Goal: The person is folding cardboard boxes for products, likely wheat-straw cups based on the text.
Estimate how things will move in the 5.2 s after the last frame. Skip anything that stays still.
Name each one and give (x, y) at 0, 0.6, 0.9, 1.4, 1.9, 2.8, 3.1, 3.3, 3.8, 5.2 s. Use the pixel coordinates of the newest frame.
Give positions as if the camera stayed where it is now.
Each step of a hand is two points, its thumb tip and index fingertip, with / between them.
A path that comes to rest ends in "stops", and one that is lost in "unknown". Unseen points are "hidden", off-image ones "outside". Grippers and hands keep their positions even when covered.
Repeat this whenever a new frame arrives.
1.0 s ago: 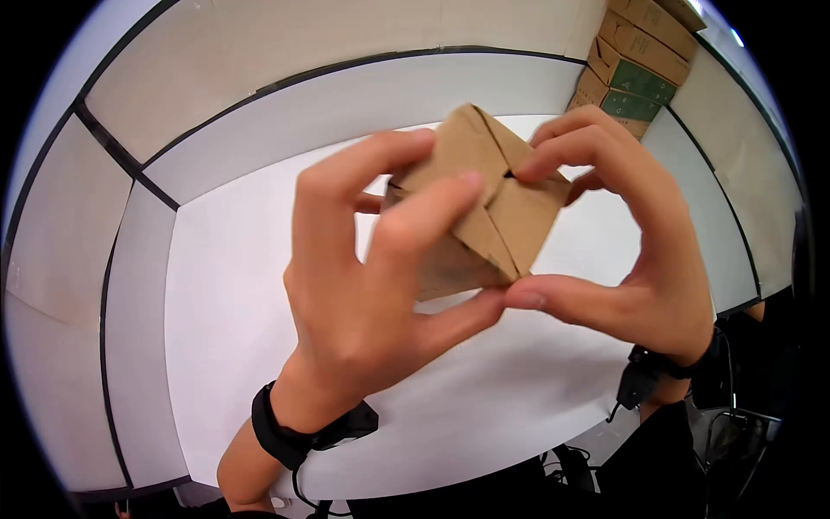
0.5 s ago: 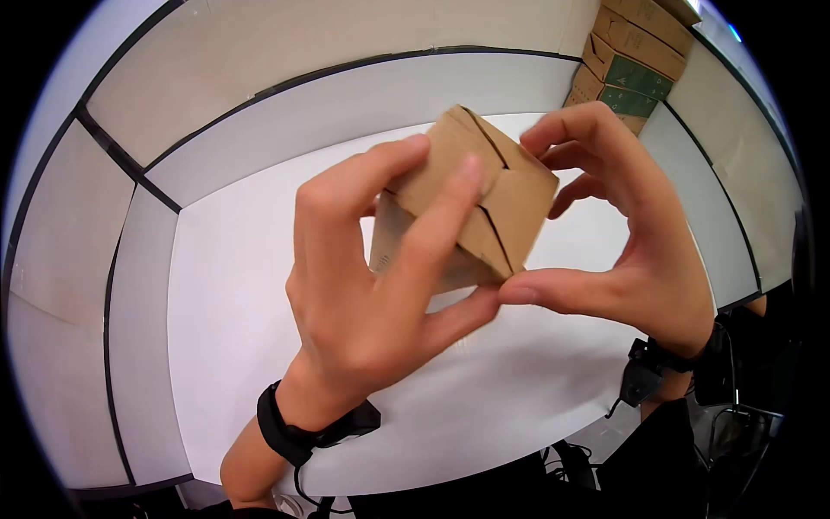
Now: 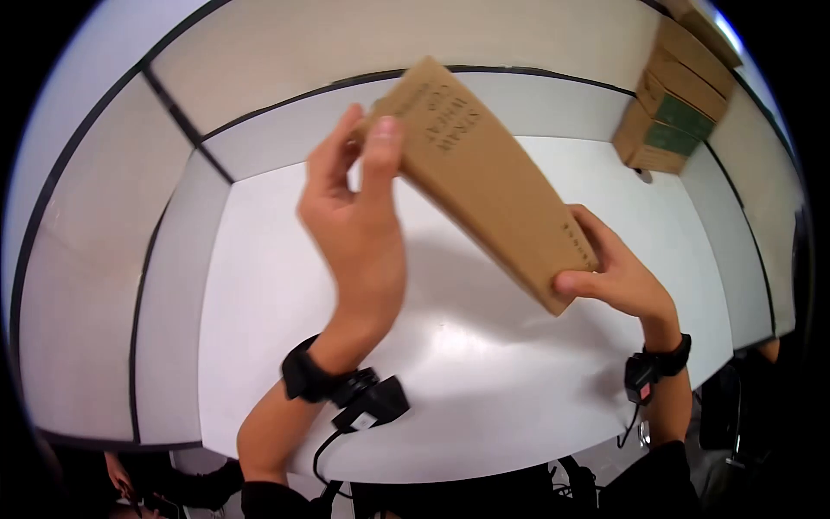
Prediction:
long brown cardboard cup box: (482, 184) (496, 197) (494, 197) (617, 90) hidden hidden hidden hidden hidden hidden
left hand: (382, 124)/(360, 113) (392, 161)/(393, 145) (388, 186)/(418, 193) (408, 192)/(438, 211) (408, 193)/(441, 214) (427, 204)/(447, 221) (433, 208)/(444, 218) (434, 209)/(442, 214) (433, 211)/(441, 213) (436, 216)/(442, 216)
right hand: (551, 284)/(547, 212) (572, 244)/(554, 215) (564, 242)/(555, 214) (661, 170)/(650, 146) unknown

